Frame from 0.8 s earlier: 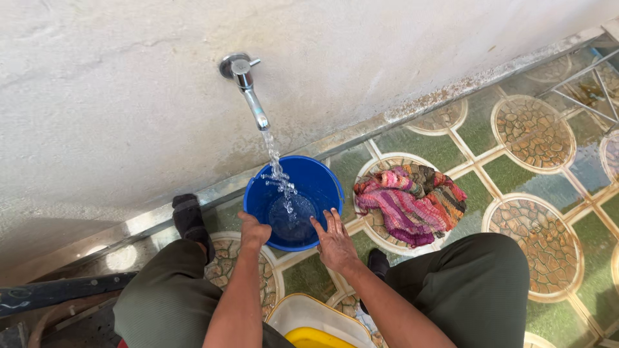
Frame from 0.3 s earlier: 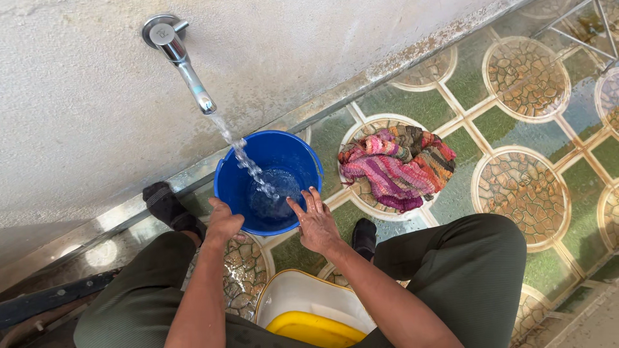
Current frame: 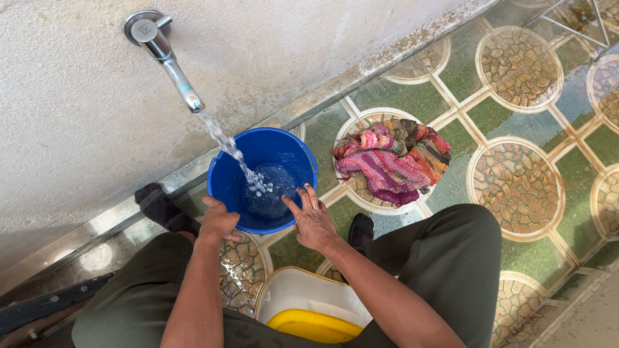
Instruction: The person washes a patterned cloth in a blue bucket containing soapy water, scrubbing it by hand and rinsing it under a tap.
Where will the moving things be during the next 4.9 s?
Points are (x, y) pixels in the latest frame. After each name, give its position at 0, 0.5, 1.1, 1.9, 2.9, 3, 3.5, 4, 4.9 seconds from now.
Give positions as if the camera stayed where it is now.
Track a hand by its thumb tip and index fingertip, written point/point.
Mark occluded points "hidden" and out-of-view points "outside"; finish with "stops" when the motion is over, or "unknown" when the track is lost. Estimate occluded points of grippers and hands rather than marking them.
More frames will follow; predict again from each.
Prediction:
left hand: (234, 217)/(201, 197) (238, 215)/(201, 198) (228, 223)/(188, 211) (186, 213)/(176, 192) (180, 211)/(172, 198) (186, 212)/(177, 198) (199, 218)/(189, 200) (201, 219)/(191, 201) (206, 217)/(197, 200)
right hand: (300, 227)/(285, 197) (302, 231)/(287, 199) (295, 246)/(278, 211) (300, 248)/(287, 216) (297, 245)/(287, 220) stops

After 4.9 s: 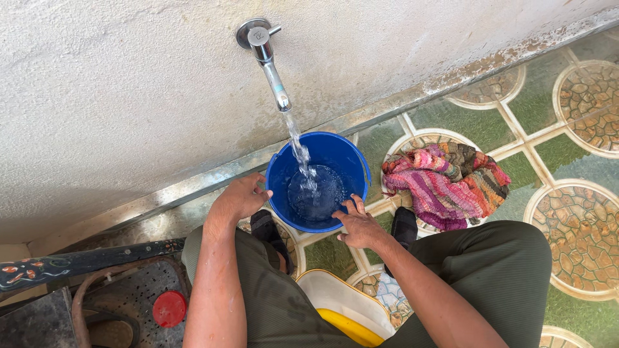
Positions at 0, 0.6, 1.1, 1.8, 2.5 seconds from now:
left hand: (270, 196)/(263, 181) (270, 194)/(263, 180) (278, 185)/(272, 175) (253, 204)/(244, 199) (267, 197)/(259, 171)
right hand: (341, 239)/(335, 217) (341, 238)/(336, 216) (383, 180)/(380, 172) (436, 204)/(459, 170) (452, 194)/(454, 175)

